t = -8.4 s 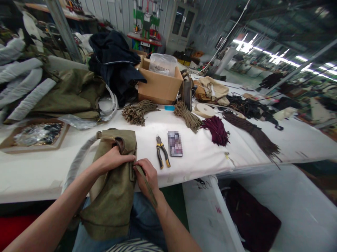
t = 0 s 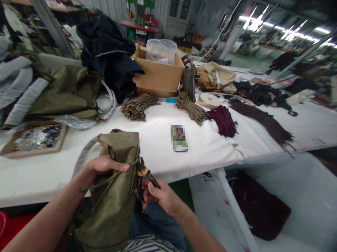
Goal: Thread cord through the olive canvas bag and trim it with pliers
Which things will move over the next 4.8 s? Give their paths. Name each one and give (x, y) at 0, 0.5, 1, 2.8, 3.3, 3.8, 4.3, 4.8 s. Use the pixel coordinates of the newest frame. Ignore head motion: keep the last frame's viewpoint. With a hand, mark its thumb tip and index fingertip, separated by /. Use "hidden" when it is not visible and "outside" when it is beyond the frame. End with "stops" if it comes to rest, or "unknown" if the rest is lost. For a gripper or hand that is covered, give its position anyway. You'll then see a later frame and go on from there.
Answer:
olive canvas bag: (112, 190) (113, 191) hidden hidden hidden (109, 191) (108, 182) (104, 182)
yellow and black pliers: (146, 178) (145, 179) (146, 180) (147, 183) (164, 169) (161, 156) stops
olive cord: (112, 176) (110, 179) hidden hidden hidden (103, 191) (117, 182) (127, 176)
right hand: (149, 184)/(139, 186) (149, 184)/(139, 185) (149, 182)/(140, 184) (150, 187)/(139, 188) (161, 178)/(163, 166) (116, 198)/(139, 160) (133, 167)/(129, 152) (131, 159)/(128, 151)

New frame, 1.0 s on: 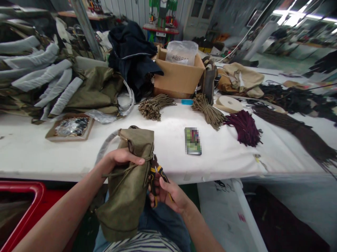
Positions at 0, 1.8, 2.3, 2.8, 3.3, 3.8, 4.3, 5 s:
olive canvas bag: hidden hidden hidden (124, 181) (124, 173) (119, 172) (120, 164) (117, 169)
yellow and black pliers: (157, 176) (159, 179) (175, 169) (174, 155) stops
olive cord: hidden hidden hidden (119, 180) (130, 174) (139, 170) (146, 166) (146, 170)
right hand: (160, 179)/(151, 180) (162, 184)/(150, 183) (172, 177)/(175, 166) (130, 188)/(153, 156) (146, 162)/(143, 148) (145, 154)/(142, 146) (152, 104)/(154, 112) (153, 108)/(156, 114)

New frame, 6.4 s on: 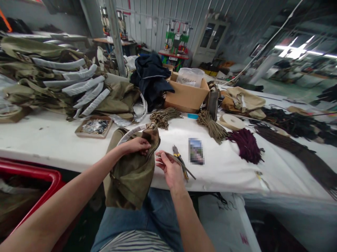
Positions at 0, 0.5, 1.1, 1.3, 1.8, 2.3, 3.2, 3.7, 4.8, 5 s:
olive canvas bag: (132, 169) (132, 171) (131, 172) (131, 172) (131, 173) (130, 173) (129, 172) (130, 171) (129, 175) (130, 176)
olive cord: (179, 162) (182, 160) (181, 154) (181, 157) (178, 159) (175, 165) (163, 174) (156, 184) (156, 179) (156, 178)
left hand: (153, 147)/(151, 150) (153, 152)/(152, 153) (154, 152)/(152, 155) (154, 152)/(152, 155) (154, 151)/(152, 154) (156, 148)/(151, 154) (170, 134)/(162, 149) (169, 133)/(159, 150) (168, 161)/(158, 164) (166, 167)/(156, 169)
right hand: (162, 153)/(160, 153) (163, 152)/(162, 152) (165, 143)/(164, 142) (166, 145)/(164, 143) (167, 146)/(163, 143) (169, 152)/(161, 148) (161, 162)/(155, 159) (155, 170)/(149, 160) (162, 173)/(162, 160) (172, 168)/(182, 160)

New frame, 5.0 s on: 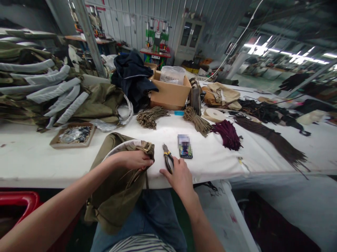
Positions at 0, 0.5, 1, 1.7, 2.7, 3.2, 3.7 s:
yellow and black pliers: (168, 157) (171, 169) (161, 193) (161, 179) (159, 184) stops
olive cord: (147, 180) (152, 185) hidden hidden hidden hidden hidden
left hand: (155, 168)/(146, 171) (151, 177)/(143, 176) (159, 170)/(147, 171) (154, 174)/(147, 174) (151, 172)/(151, 170) (152, 173)/(150, 174) (153, 170)/(153, 171)
right hand: (163, 167)/(171, 158) (166, 182)/(166, 176) (161, 198)/(153, 203) (158, 184)/(154, 192) (157, 191)/(153, 195) (156, 191)/(154, 190) (157, 190)/(152, 185)

